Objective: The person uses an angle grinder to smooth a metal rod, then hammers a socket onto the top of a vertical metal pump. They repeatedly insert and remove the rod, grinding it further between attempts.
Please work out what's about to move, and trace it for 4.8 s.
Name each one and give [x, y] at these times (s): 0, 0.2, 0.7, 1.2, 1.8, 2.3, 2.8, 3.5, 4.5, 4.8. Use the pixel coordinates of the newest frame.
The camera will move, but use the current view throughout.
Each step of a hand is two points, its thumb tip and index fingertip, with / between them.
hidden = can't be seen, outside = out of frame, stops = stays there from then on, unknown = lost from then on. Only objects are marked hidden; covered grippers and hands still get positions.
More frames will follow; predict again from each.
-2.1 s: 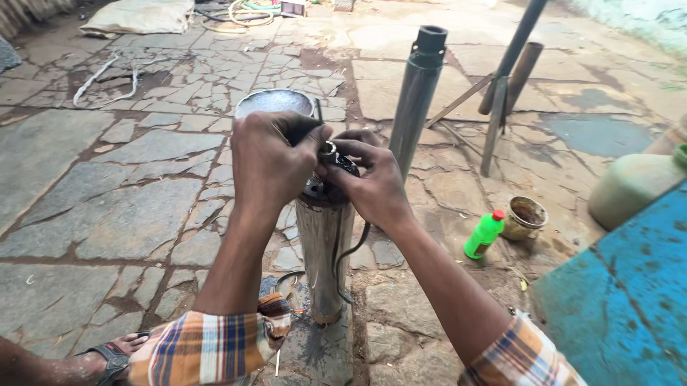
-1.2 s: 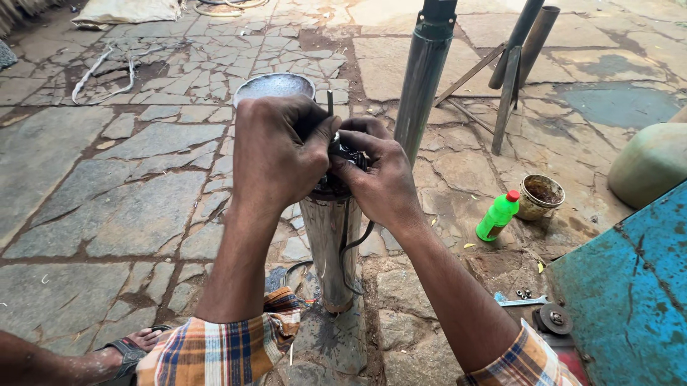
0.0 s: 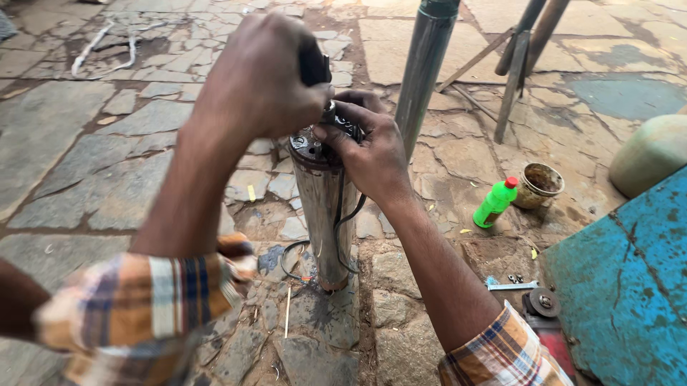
thin metal rod: [327, 73] [327, 86] hidden hidden hidden [446, 326] [423, 327] [439, 325] stops
wooden-handled hammer: hidden hidden hidden hidden hidden outside [452, 346] [456, 363] stops
red and black angle grinder: [552, 341] [552, 341] [552, 341] [552, 341] [552, 341] [552, 341] [552, 341] [564, 339] [535, 370] [500, 374]
left hand: [310, 93]/[312, 80] [319, 86]/[308, 81] [317, 109]/[308, 93] [328, 123]/[316, 106] [393, 182]/[381, 162] [441, 327]/[428, 319] [421, 328]/[419, 331] [437, 327]/[433, 323] outside/[547, 375] outside/[526, 378]
right hand: [314, 133]/[320, 115] [319, 131]/[325, 115] [321, 127]/[325, 115] [320, 124]/[324, 111] [447, 149]/[448, 120] outside [458, 378]/[465, 366] [554, 362]/[593, 350] outside outside

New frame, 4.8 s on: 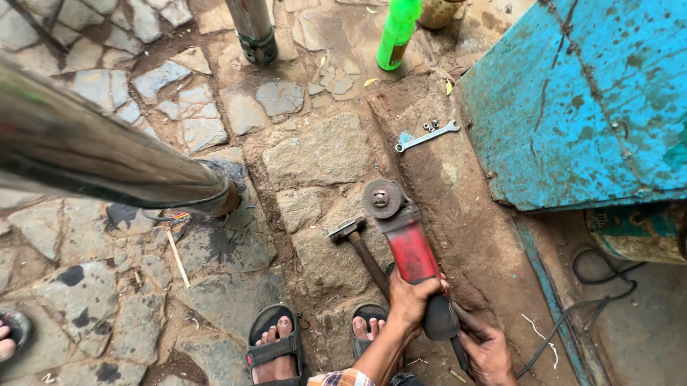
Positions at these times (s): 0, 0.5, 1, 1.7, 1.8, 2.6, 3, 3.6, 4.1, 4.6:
red and black angle grinder: [412, 255] [423, 257] [426, 258] [425, 257] [424, 259] [419, 256] [418, 257] [406, 259] [399, 262] [400, 260]
left hand: [440, 278]/[434, 265] [445, 287]/[442, 276] [447, 290]/[443, 281] [445, 293]/[440, 280] [443, 293]/[437, 280] [432, 285]/[437, 281] [433, 290]/[438, 284] [332, 238]/[322, 226] [333, 234]/[331, 230] [335, 235]/[336, 228]
right hand: [457, 332]/[455, 305] [449, 331]/[447, 316] [450, 337]/[443, 327] [444, 340]/[449, 321] [440, 342]/[447, 322] [441, 341]/[449, 317] [434, 263]/[421, 250] [394, 264]/[394, 255] [385, 266]/[390, 253] [386, 265]/[391, 255]

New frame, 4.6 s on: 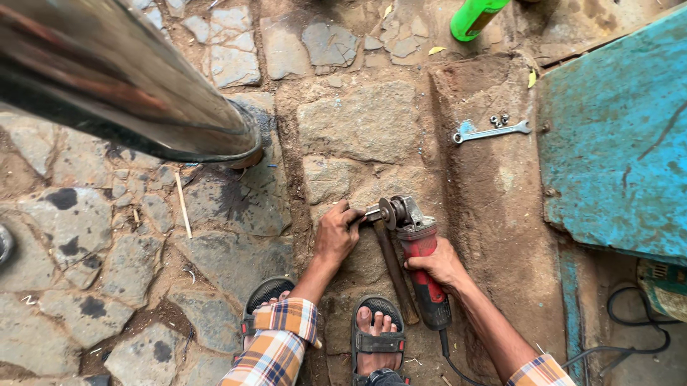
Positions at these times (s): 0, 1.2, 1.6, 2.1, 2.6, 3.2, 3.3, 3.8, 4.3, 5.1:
thin metal rod: [368, 213] [366, 215] [367, 215] [375, 218] [288, 173] hidden hidden hidden hidden hidden
red and black angle grinder: [423, 262] [423, 261] [422, 260] [447, 275] [553, 244] [577, 211] [555, 215] [549, 209] stops
right hand: [409, 264]/[416, 255] [408, 264]/[415, 255] [408, 263]/[415, 252] [437, 275]/[433, 264] [507, 233]/[497, 218] [562, 216]/[558, 200] [539, 219]/[537, 204] [535, 210]/[525, 211] stops

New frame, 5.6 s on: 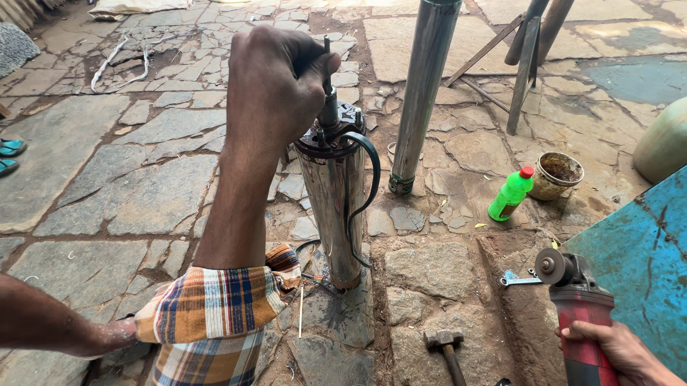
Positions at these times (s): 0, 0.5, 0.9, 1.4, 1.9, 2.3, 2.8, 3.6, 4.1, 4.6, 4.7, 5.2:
thin metal rod: [327, 60] [411, 257] [440, 325] [447, 330] [445, 334] [441, 334] [440, 330] [441, 333] [441, 334] [443, 336] stops
red and black angle grinder: [584, 328] [590, 349] [537, 364] [513, 383] outside outside outside outside outside outside stops
right hand: [571, 330]/[569, 334] [572, 336]/[569, 332] [524, 355]/[521, 351] [501, 381]/[501, 376] outside/[497, 381] stops

